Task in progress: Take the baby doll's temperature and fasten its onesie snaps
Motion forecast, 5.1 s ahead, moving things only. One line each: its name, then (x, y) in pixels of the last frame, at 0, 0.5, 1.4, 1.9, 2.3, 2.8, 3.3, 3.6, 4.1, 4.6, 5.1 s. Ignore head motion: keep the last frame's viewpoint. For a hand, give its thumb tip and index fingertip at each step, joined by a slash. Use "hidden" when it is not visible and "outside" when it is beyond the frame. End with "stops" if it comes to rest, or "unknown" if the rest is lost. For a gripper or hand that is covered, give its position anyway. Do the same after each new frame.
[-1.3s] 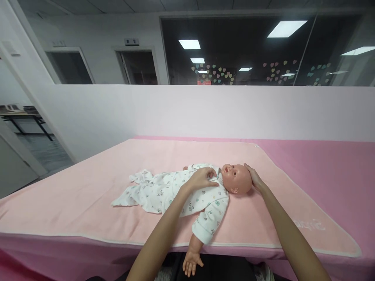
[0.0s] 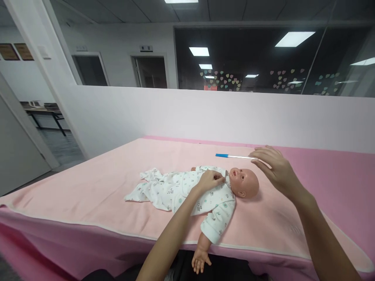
thermometer with blue end: (236, 157) (229, 163) (250, 199) (260, 218) stops
left hand: (224, 178)/(222, 184) (224, 177)/(221, 184) (218, 170)/(218, 170) (219, 177)/(221, 177) (220, 177)/(221, 177) (219, 181)/(220, 175) (218, 179)/(220, 176) (220, 182)/(221, 177) (207, 192)/(209, 182) (184, 189)/(193, 185) (204, 186)/(208, 182)
right hand: (254, 161)/(250, 161) (252, 169)/(244, 171) (228, 189)/(225, 188) (224, 182)/(217, 179) (222, 180)/(217, 178) (220, 182)/(217, 178) (221, 181)/(218, 179) (222, 180)/(219, 178) (220, 183)/(214, 182) (211, 185)/(209, 183) (211, 184)/(209, 185)

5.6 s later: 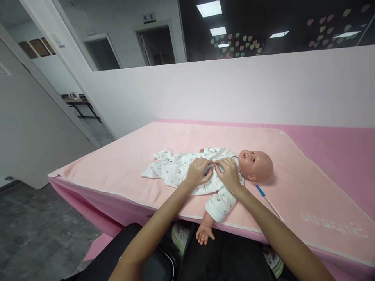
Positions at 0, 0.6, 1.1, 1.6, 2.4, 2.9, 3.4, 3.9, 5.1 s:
left hand: (211, 168)/(213, 165) (210, 168)/(212, 165) (208, 169)/(211, 166) (212, 166)/(214, 165) (193, 170)/(198, 166) (193, 170)/(197, 169) (198, 172)/(201, 166) (198, 171)/(200, 168) (196, 171)/(198, 170)
right hand: (216, 164)/(214, 165) (216, 165)/(213, 166) (215, 165)/(213, 166) (218, 164)/(215, 165) (204, 169)/(202, 169) (201, 168)/(199, 170) stops

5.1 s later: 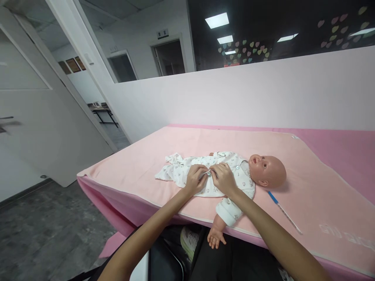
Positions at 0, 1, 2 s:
right hand: (213, 170)/(209, 171) (214, 170)/(211, 172) (215, 168)/(216, 167)

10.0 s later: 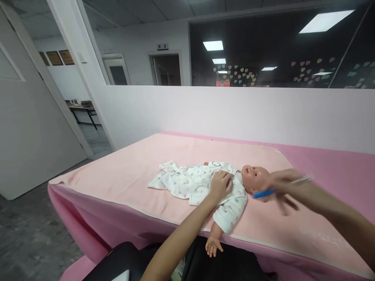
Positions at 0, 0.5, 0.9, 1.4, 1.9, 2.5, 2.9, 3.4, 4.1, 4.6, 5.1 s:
thermometer with blue end: (281, 187) (267, 207) (260, 217) (261, 213) stops
left hand: (230, 180)/(234, 178) (230, 180)/(234, 178) (231, 178)/(234, 175) (232, 177)/(232, 176) (228, 177)/(231, 177) (229, 172)/(232, 173) (227, 174)/(230, 173) (211, 169)/(216, 171) (217, 179)/(218, 179) (218, 181)/(221, 178) (218, 180)/(221, 177)

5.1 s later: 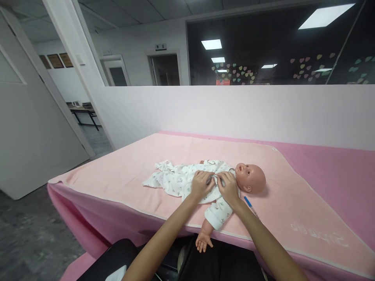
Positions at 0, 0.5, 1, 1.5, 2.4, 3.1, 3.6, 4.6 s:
left hand: (212, 178)/(215, 176) (213, 178)/(215, 178) (212, 178)/(214, 174) (205, 177)/(208, 175) (197, 178)/(200, 179) (199, 180)/(201, 180) (198, 179)/(201, 180) (194, 179)/(198, 177)

